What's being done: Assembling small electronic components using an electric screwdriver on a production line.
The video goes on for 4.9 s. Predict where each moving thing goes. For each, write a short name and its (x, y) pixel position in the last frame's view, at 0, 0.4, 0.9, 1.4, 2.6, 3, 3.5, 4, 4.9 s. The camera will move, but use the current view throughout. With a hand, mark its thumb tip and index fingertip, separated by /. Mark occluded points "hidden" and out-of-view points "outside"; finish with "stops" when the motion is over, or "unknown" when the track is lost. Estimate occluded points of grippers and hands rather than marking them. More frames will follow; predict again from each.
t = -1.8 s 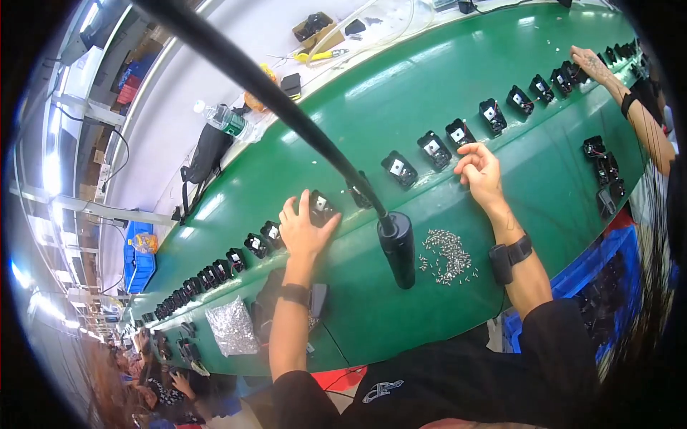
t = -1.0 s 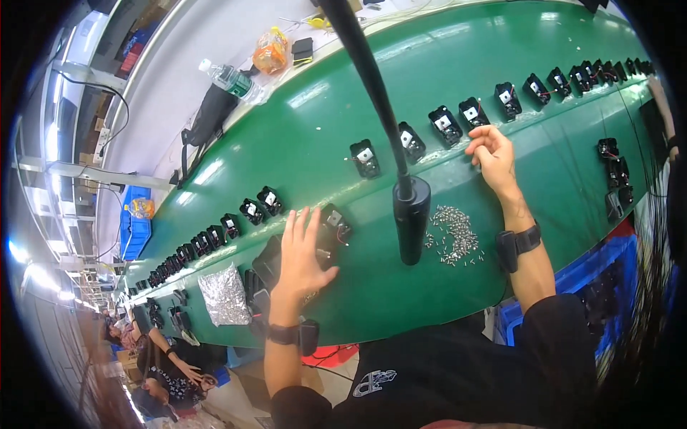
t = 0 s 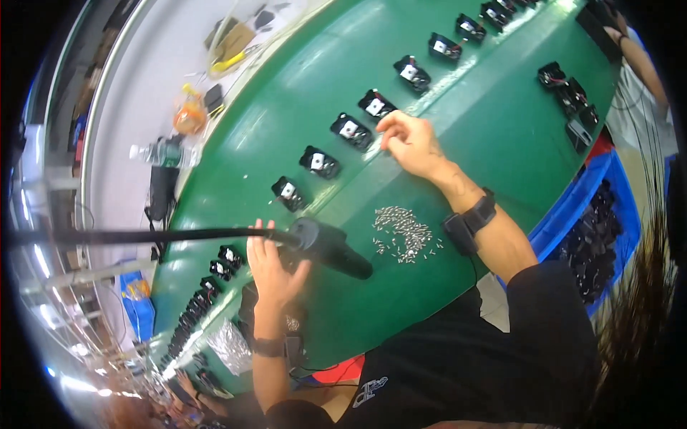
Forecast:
black electric screwdriver: (331, 249) (331, 249) (331, 249) (331, 249) (331, 249) (350, 246) (451, 325) (417, 346) (391, 373)
black plastic housing with metal plate: (319, 163) (314, 161) (325, 207) hidden (320, 233) stops
black plastic housing with metal plate: (377, 106) (377, 106) (377, 106) (377, 106) (333, 301) (316, 286) stops
left hand: (308, 257)/(273, 222) (328, 182)/(290, 147) (329, 220)/(302, 191) (341, 201)/(311, 161) (347, 300)/(310, 275) (348, 288)/(318, 273) (387, 239)/(382, 231) (383, 255)/(378, 252) (338, 270)/(356, 280)
right hand: (394, 138)/(382, 131) (390, 139)/(379, 131) (392, 139)/(380, 132) (401, 124)/(391, 119) (398, 131)/(387, 120) (347, 260)/(346, 213) (451, 313)/(469, 273) (441, 344)/(456, 300) (392, 352)/(396, 334)

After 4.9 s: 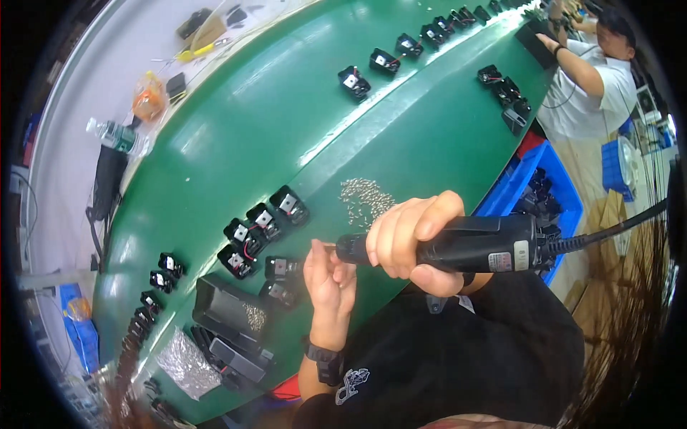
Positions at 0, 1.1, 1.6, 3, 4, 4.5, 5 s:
black electric screwdriver: (451, 245) (397, 28) (384, 33) (468, 151) (462, 139) (467, 141) (461, 121)
black plastic housing with metal plate: (282, 268) (282, 268) (282, 268) (282, 268) (298, 264) (305, 263) (345, 158)
left hand: (310, 242)/(331, 250) (364, 114)/(340, 73) (356, 113)/(341, 78) (365, 228)/(352, 193) (321, 280)/(289, 256) (322, 262)/(289, 246) (354, 170)/(327, 145)
right hand: (414, 273)/(427, 228) (364, 44)/(368, 41) (361, 46)/(359, 22) (438, 163)/(442, 123) (431, 163)/(431, 128) (442, 155)/(439, 123) (427, 150)/(426, 120)

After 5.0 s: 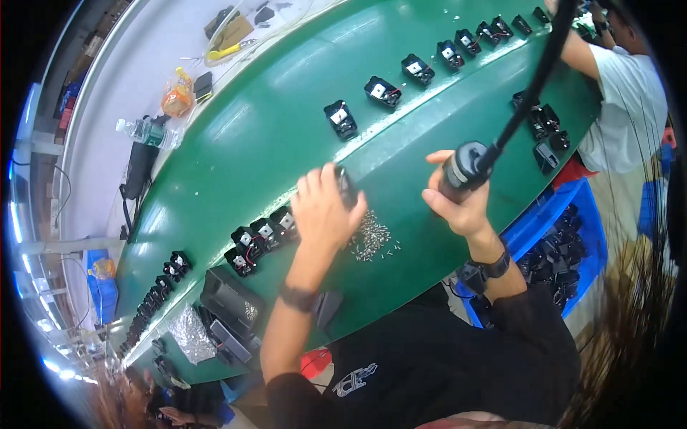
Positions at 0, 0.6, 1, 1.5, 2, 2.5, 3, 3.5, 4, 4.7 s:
black electric screwdriver: (464, 172) (482, 163) (498, 154) (526, 118) (525, 118) (523, 115) (469, 147) (431, 162) (384, 179) (394, 169)
black plastic housing with metal plate: (345, 187) (337, 175) hidden hidden hidden hidden hidden hidden (295, 275) (295, 275)
left hand: (356, 196)/(330, 170) (362, 176)/(325, 153) (387, 173)/(351, 142) (405, 157)/(353, 133) (411, 173)/(361, 145) (430, 176)/(386, 140) (377, 266)/(339, 239) (332, 279)/(298, 252) (370, 228)/(359, 202) (364, 229)/(357, 228)
right hand: (426, 194)/(430, 161) (462, 166)/(462, 132) (496, 128)/(496, 105) (513, 103)/(514, 84) (515, 96)/(515, 84) (516, 91)/(515, 81) (458, 124)/(458, 101) (407, 185)/(413, 155) (370, 205)/(377, 172) (375, 202)/(385, 171)

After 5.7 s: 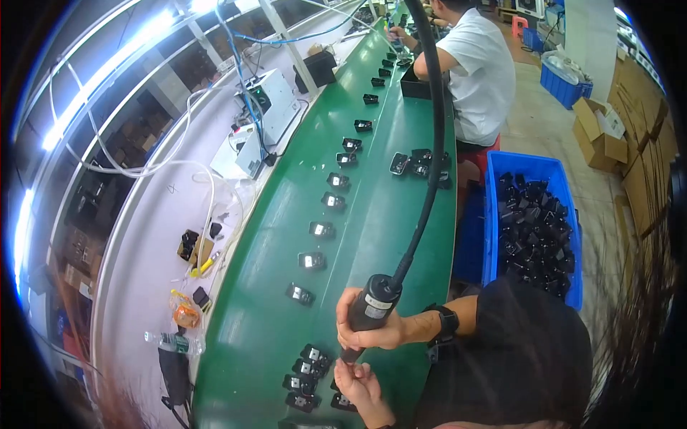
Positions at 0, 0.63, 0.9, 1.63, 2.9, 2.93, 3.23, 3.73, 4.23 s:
black electric screwdriver: (368, 314) (349, 374) (344, 373) (354, 371) (407, 310) (409, 307) (413, 289) (406, 282) (378, 288)
black plastic housing with metal plate: (342, 384) (342, 384) (346, 382) (350, 378) (267, 347) (271, 342) (282, 323) (282, 331) (282, 331)
left hand: (332, 363)/(343, 364) (389, 387)/(382, 385) (365, 387)/(331, 381) (361, 381)/(333, 374) (280, 352)/(255, 340) (283, 349)/(258, 336) (295, 330)/(269, 317) (350, 322)/(344, 320) (343, 330)/(345, 324)
right hand: (348, 341)/(341, 321) (358, 386)/(342, 364) (343, 389)/(332, 371) (345, 388)/(330, 378) (396, 330)/(387, 312) (397, 326)/(389, 308) (401, 310)/(393, 289) (396, 306)/(387, 285) (386, 310)/(375, 278)

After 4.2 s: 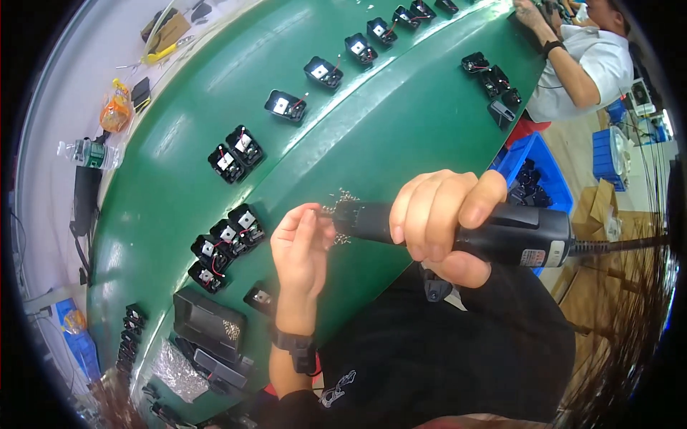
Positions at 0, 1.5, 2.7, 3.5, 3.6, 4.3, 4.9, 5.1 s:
black electric screwdriver: (462, 230) (332, 67) (300, 89) (367, 178) (366, 180) (396, 204) (478, 198) (454, 234)
left hand: (308, 214)/(315, 205) (294, 133)/(267, 104) (281, 146)/(255, 119) (325, 216)/(321, 212) (323, 216)/(318, 212) (282, 214)/(287, 206) (433, 160)/(438, 170) (363, 152)/(367, 164)
right hand: (446, 269)/(478, 215) (291, 83)/(294, 54) (278, 102)/(284, 80) (349, 202)/(352, 179) (348, 202)/(352, 179) (340, 222)/(352, 186) (424, 251)/(454, 225) (408, 279)/(430, 235)

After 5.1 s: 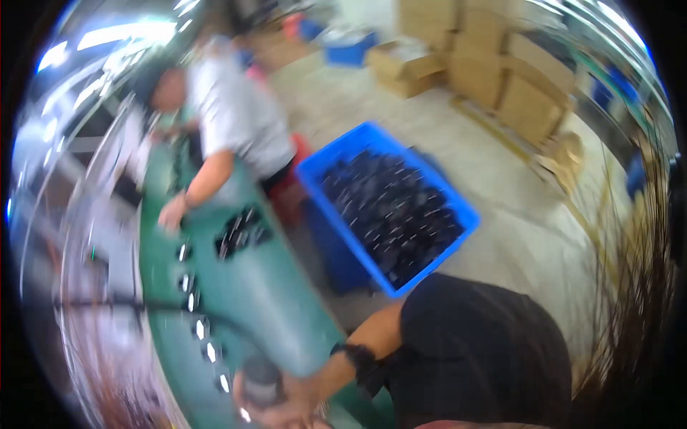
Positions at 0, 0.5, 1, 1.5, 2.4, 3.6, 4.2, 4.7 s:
black electric screwdriver: (263, 386) (270, 412) (238, 403) (205, 366) (200, 359) (237, 356) (244, 351) (256, 360)
black plastic housing with metal plate: (231, 370) (231, 370) (231, 370) (231, 370) (233, 380) (237, 403) (235, 413) (235, 413)
left hand: (270, 357)/(278, 358) outside/(295, 420) (279, 425)/(281, 416) (241, 400)/(258, 399) (251, 377)/(230, 382) (252, 394)/(221, 395) (305, 392)/(305, 394) (302, 388)/(297, 389)
right hand: (268, 418)/(250, 403) (288, 420)/(258, 406) (251, 411)/(227, 391) (210, 378)/(192, 362) (205, 375)/(188, 364) (252, 382)/(235, 374) (252, 369)/(237, 361) (264, 382)/(246, 374)

